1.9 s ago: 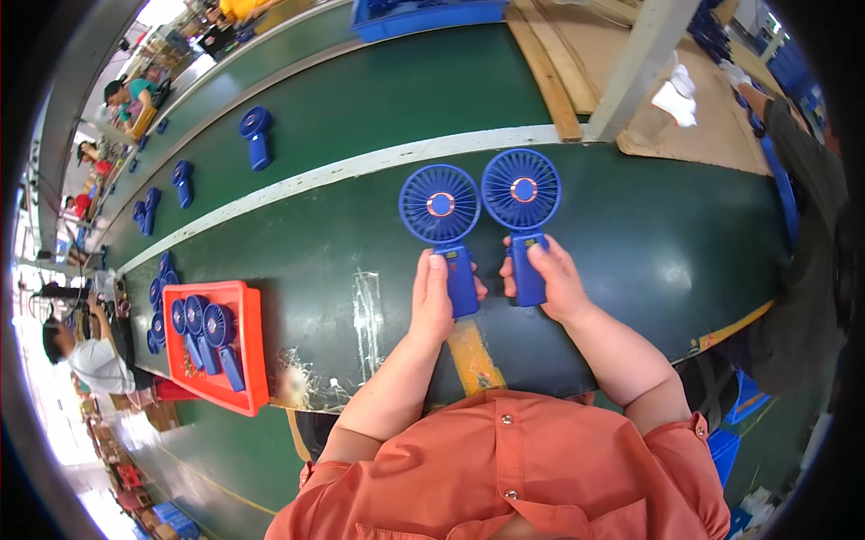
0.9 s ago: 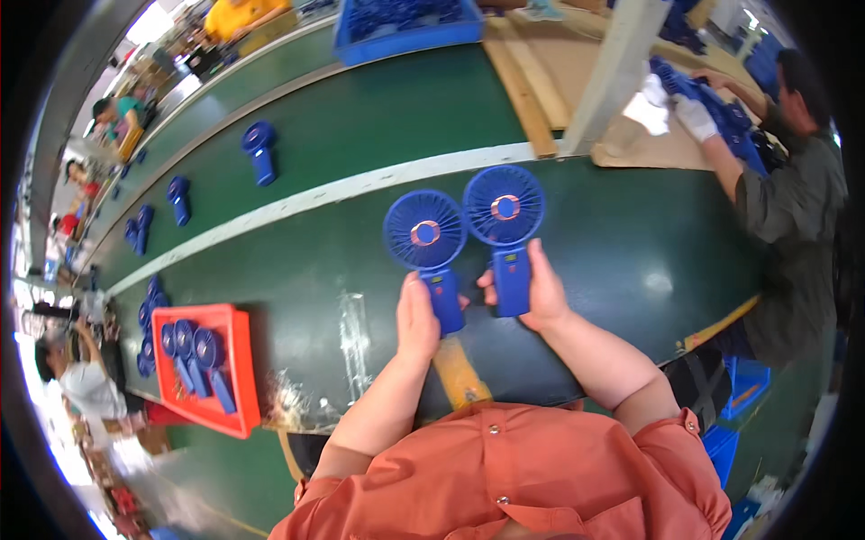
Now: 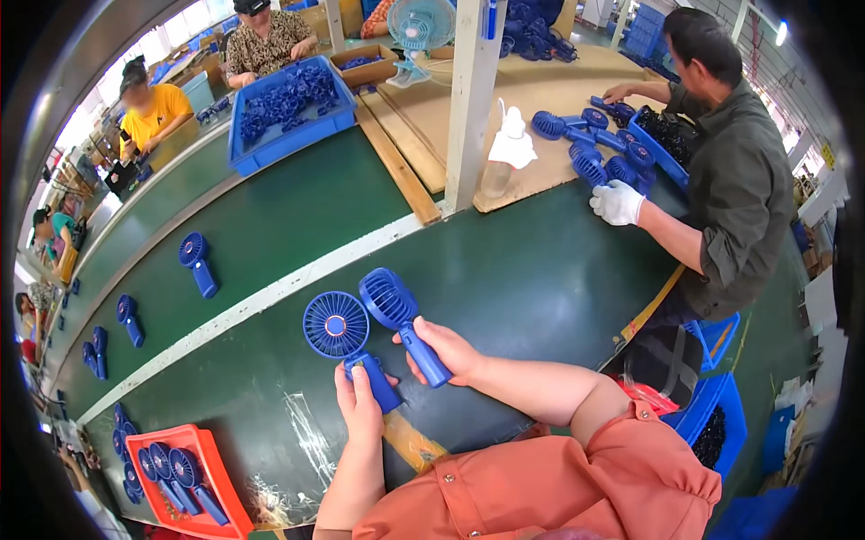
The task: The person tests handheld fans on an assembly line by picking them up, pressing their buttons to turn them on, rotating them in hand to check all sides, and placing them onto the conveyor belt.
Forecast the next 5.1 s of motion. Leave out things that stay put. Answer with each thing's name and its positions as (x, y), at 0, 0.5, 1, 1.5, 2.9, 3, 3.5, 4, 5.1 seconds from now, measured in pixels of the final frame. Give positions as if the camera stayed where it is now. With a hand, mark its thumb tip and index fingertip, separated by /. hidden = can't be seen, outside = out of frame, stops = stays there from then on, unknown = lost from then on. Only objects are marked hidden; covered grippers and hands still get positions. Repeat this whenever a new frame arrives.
blue handheld fan: (351, 350) (400, 343) (408, 336) (405, 332) (483, 253) (497, 255) (599, 188) (590, 216) (590, 216)
blue handheld fan: (404, 325) (405, 341) (411, 343) (415, 335) (501, 250) (518, 253) (624, 206) (626, 208) (583, 262)
left hand: (352, 366)/(364, 359) (356, 358)/(400, 344) (410, 388)/(408, 361) (419, 386)/(406, 351) (420, 380)/(426, 369) (418, 379)/(425, 370) (417, 378)/(424, 370) (377, 370)/(387, 368) (404, 379)/(405, 377)
right hand: (421, 315)/(399, 340) (428, 338)/(400, 355) (434, 346)/(404, 349) (434, 343)/(406, 342) (518, 244)/(492, 247) (530, 247)/(510, 249) (586, 209)/(594, 201) (484, 266)/(485, 262) (580, 246)/(580, 248)

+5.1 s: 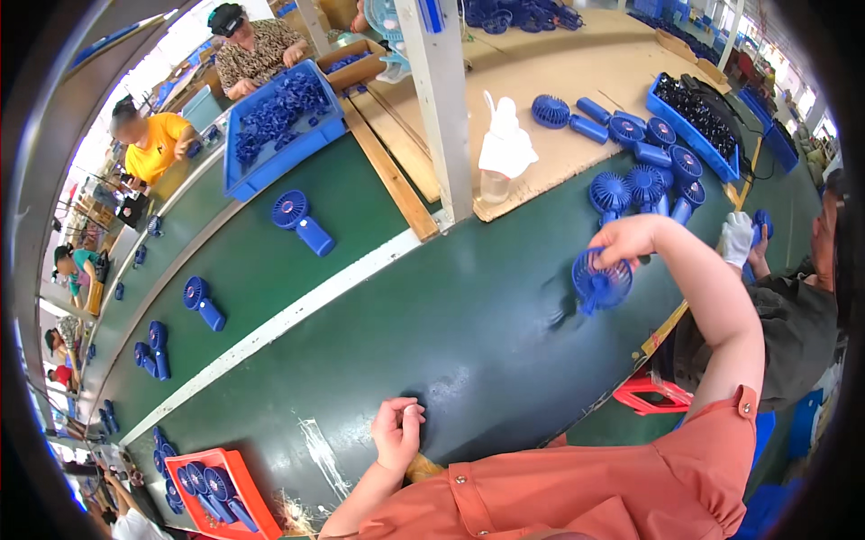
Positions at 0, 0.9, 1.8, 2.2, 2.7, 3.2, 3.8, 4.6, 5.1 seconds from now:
blue handheld fan: (301, 223) (301, 223) (363, 297) (389, 361) (407, 358) stops
blue handheld fan: (203, 302) (203, 302) (261, 324) (328, 387) (357, 379) stops
left hand: (411, 407)/(413, 403) (361, 375)/(359, 371) (279, 359)/(288, 349) (373, 408)/(358, 386) (382, 398)/(374, 385) (385, 400)/(378, 385) (371, 402)/(372, 388) (368, 408)/(369, 391) (355, 402)/(373, 391)
right hand: (600, 256)/(601, 256) (451, 304)/(461, 291) (388, 325)/(390, 300) (405, 390)/(403, 362) (418, 389)/(416, 360) (432, 372)/(425, 366) (430, 375)/(422, 364) (427, 381)/(417, 370) (432, 367)/(418, 364)

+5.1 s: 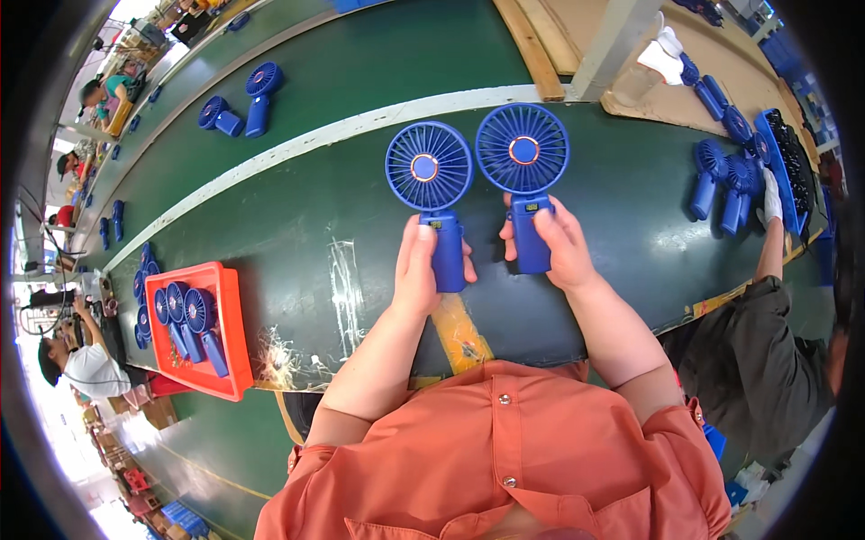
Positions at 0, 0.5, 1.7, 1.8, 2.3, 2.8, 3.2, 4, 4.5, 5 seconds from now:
blue handheld fan: (527, 188) (521, 220) (509, 209) (508, 208) (482, 234) (726, 179) (742, 136) hidden hidden hidden
blue handheld fan: (435, 205) (478, 224) (451, 206) (453, 206) (459, 228) (718, 171) (731, 121) hidden hidden hidden
blue handheld fan: (261, 96) (261, 96) (261, 96) (261, 96) (261, 96) (261, 96) (261, 96) (261, 96) (287, 74) (466, 226)
blue handheld fan: (220, 116) (220, 116) (220, 116) (220, 116) (220, 116) (220, 116) (220, 116) (220, 116) (248, 99) (366, 239)
left hand: (426, 225)/(446, 222) (451, 221)/(497, 234) (418, 210)/(476, 208) (418, 211)/(474, 209) (449, 241)/(474, 233) (496, 250)/(506, 227) (498, 254)/(509, 238) (372, 72)/(336, 67) (331, 111)/(311, 117) (407, 289)/(396, 266)
right hand: (541, 211)/(516, 206) (529, 247)/(499, 226) (524, 212)/(501, 216) (522, 210)/(501, 215) (498, 250)/(478, 236) (723, 174)/(710, 170) (736, 127)/(736, 127) (572, 230)/(580, 232) (552, 220)/(558, 222) (473, 225)/(458, 222)

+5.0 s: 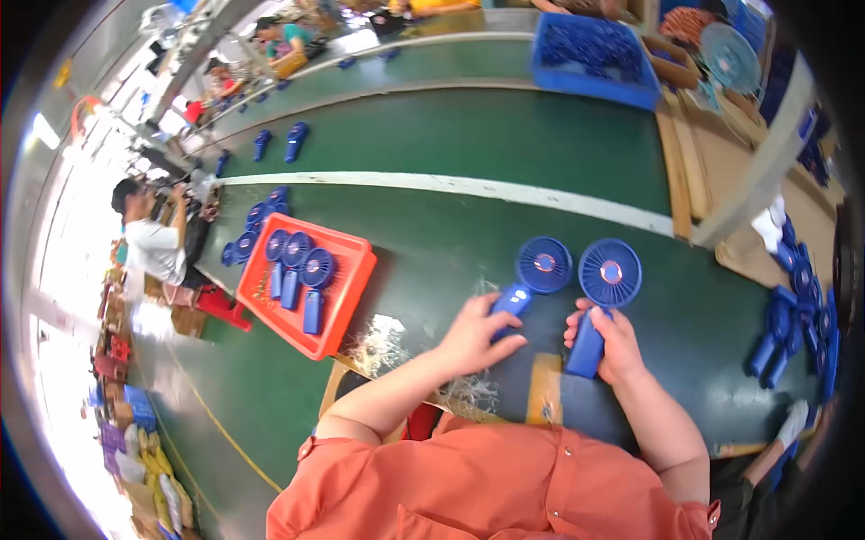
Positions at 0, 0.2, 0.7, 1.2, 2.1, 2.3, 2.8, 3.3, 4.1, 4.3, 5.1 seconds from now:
blue handheld fan: (600, 305) (580, 325) (576, 336) (588, 364) (635, 394) (635, 394) (635, 394) (668, 290) (627, 285) stops
blue handheld fan: (526, 286) (528, 281) (528, 281) (528, 281) (537, 262) (535, 259) (528, 267) (556, 269) (572, 269) stops
left hand: (517, 339)/(516, 317) (528, 289)/(535, 273) (577, 314)/(563, 277) (580, 345)/(579, 317) (527, 310)/(512, 281) (545, 291)/(534, 282) (539, 294)/(530, 282) (565, 302)/(554, 279) (561, 301)/(563, 292) unknown
right hand: (590, 308)/(577, 302) (581, 334)/(560, 329) (574, 346)/(561, 338) (584, 385)/(579, 366) (575, 398)/(584, 356) (567, 391)/(575, 348) (622, 411)/(633, 380) (655, 321)/(650, 307) (621, 307)/(611, 298) stops

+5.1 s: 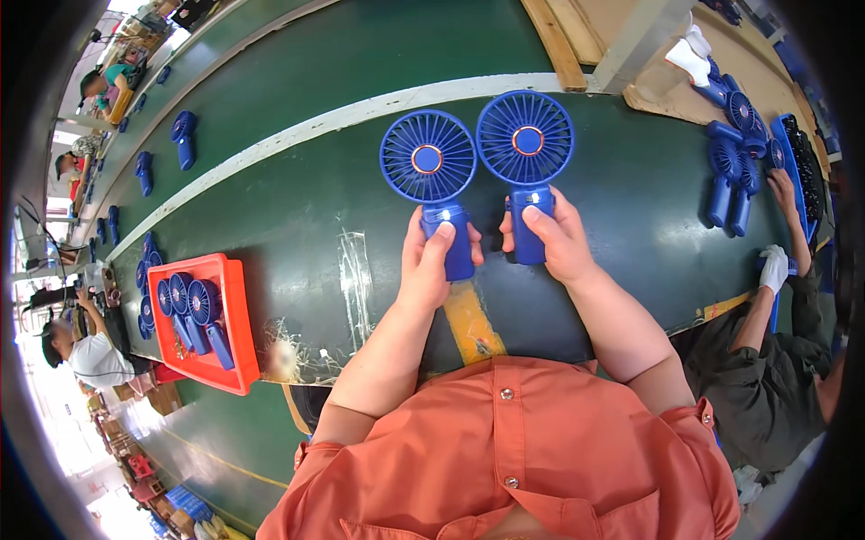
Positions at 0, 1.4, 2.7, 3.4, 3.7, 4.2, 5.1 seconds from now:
blue handheld fan: (528, 178) (523, 213) (567, 197) (538, 184) (527, 192) (739, 176) hidden
blue handheld fan: (439, 196) (473, 213) (482, 181) (491, 192) (491, 202) (727, 186) hidden
blue handheld fan: (184, 139) (184, 139) (184, 139) (184, 139) (184, 139) (184, 139) (230, 84)
left hand: (447, 223)/(450, 209) (443, 209)/(489, 229) (444, 212)/(497, 220) (453, 200)/(507, 213) (492, 232)/(513, 260) (322, 159)/(315, 169) (277, 96)/(251, 104)
right hand: (527, 209)/(517, 200) (525, 245)/(500, 216) (592, 190)/(544, 205) (562, 180)/(520, 183) (546, 197)/(509, 195) (742, 196)/(745, 197) (557, 274)/(552, 260)

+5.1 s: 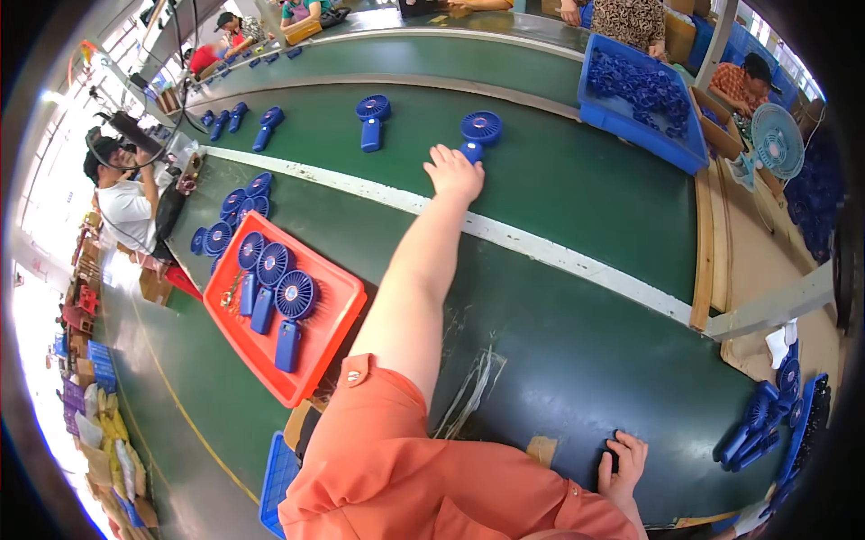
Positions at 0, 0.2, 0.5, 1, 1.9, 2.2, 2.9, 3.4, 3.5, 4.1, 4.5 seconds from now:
blue handheld fan: (476, 140) (433, 125) (424, 120) (620, 393) (666, 418) (676, 430) (667, 427) (670, 428) (670, 428) (665, 428) (671, 420)
blue handheld fan: (372, 120) (372, 120) (397, 119) (631, 364) (643, 432) (637, 417) (633, 432) (645, 441) (644, 442) (632, 438) (643, 439)
left hand: (477, 165)/(449, 151) (433, 148)/(406, 136) (426, 147)/(400, 138) (558, 391)/(566, 350) (592, 410)/(592, 390) (588, 411)/(587, 397) stops
right hand: (609, 456)/(613, 446) (608, 458)/(615, 447) (610, 459)/(619, 448) (586, 392)/(573, 375) (645, 419)/(636, 403) (669, 426)/(638, 432) (643, 430)/(636, 411) (641, 429)/(635, 412) (641, 429)/(636, 413) (641, 429)/(636, 413) (670, 420)/(642, 398)

